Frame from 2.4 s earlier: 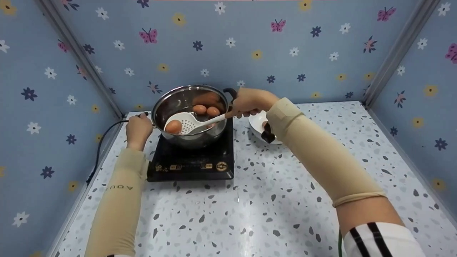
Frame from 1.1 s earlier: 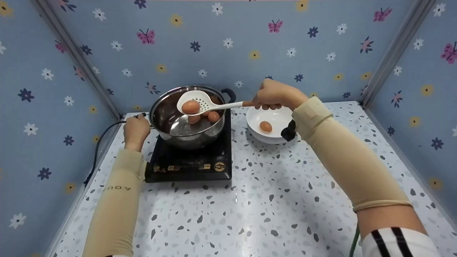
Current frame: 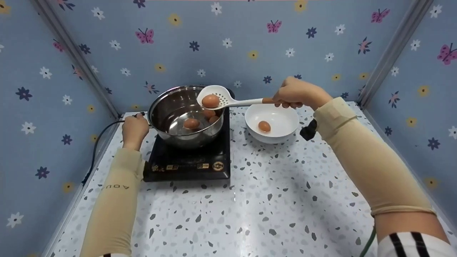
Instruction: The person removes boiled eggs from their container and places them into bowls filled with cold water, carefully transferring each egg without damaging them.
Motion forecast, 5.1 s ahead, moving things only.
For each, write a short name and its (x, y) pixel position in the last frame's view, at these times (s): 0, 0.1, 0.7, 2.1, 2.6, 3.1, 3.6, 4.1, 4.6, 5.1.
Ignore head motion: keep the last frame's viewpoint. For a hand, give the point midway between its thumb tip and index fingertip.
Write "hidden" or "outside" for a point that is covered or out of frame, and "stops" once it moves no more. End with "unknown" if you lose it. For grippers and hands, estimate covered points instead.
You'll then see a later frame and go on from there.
white slotted spoon with wooden handle: (233, 103) (234, 103) (249, 99) (287, 111) (287, 120) (285, 122) (285, 121) (286, 115) (286, 111) (280, 96)
brown egg: (210, 101) (211, 101) (226, 95) (264, 107) (265, 118) (262, 126) (265, 129) (274, 131) stops
right hand: (269, 101) (270, 101) (284, 100) (316, 114) (316, 123) (315, 126) (315, 124) (316, 120) (316, 118) (311, 105)

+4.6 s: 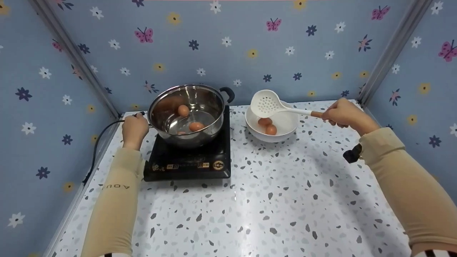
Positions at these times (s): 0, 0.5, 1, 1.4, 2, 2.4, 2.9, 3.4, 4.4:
white slotted spoon with wooden handle: (286, 109) (280, 95) (265, 84) (247, 83) (233, 88) (229, 92) (225, 94) (222, 95) (219, 104)
right hand: (316, 116) (311, 104) (300, 94) (282, 90) (266, 92) (258, 95) (249, 95) (245, 94) (239, 95)

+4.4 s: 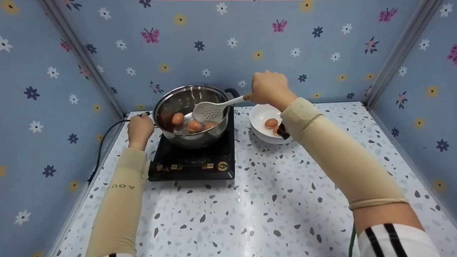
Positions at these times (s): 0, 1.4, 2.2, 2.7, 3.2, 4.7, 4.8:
white slotted spoon with wooden handle: (224, 105) (205, 125) (208, 118) (214, 110) (224, 105) (258, 96) (262, 96)
brown egg: (195, 126) (179, 132) (179, 121) (186, 110) (196, 101) (229, 89) (233, 89)
right hand: (245, 96) (233, 110) (242, 109) (250, 107) (259, 103) (293, 97) (297, 97)

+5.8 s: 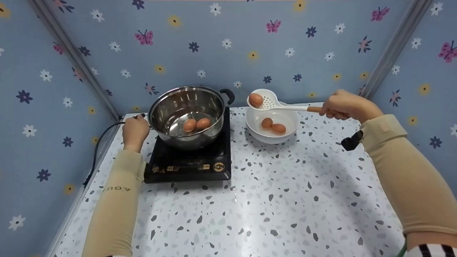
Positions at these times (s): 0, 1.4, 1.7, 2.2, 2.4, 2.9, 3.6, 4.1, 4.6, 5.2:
white slotted spoon with wooden handle: (284, 107) (286, 123) (290, 120) (293, 112) (291, 113) (287, 108) (267, 93) (250, 92) (236, 95) (228, 98)
brown egg: (256, 100) (258, 128) (262, 132) (266, 132) stops
right hand: (314, 109) (317, 124) (321, 119) (323, 115) (321, 118) (318, 114) (305, 98) (287, 97) (273, 97) (257, 99)

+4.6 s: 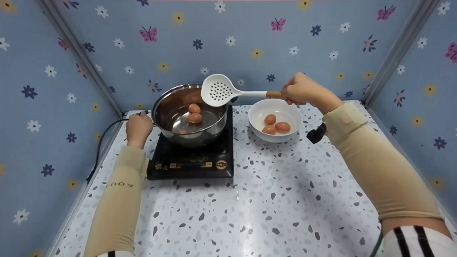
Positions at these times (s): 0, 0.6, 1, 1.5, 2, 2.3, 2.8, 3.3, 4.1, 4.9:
white slotted spoon with wooden handle: (240, 93) (231, 96) (227, 95) (224, 95) (223, 98) (221, 101) (218, 108) (214, 116) (209, 122) (203, 122)
brown egg: (195, 118) (195, 118) (195, 118) (195, 118) (195, 118) (195, 118) (201, 125) hidden hidden (176, 121)
right hand: (277, 96) (260, 97) (252, 98) (245, 98) (246, 98) (244, 96) (241, 95) (235, 96) (237, 97) (239, 103)

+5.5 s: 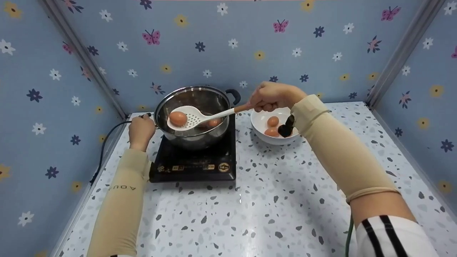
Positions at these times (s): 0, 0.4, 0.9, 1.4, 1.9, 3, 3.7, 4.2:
white slotted spoon with wooden handle: (206, 118) (213, 112) (224, 110) (232, 107) (245, 102) (285, 101) (295, 113) (296, 122)
brown egg: (178, 119) (184, 113) (197, 107) (204, 102) (217, 95) (257, 91) (269, 104) (270, 114)
right hand: (244, 104) (252, 102) (261, 102) (268, 102) (282, 99) (320, 101) (329, 114) (327, 123)

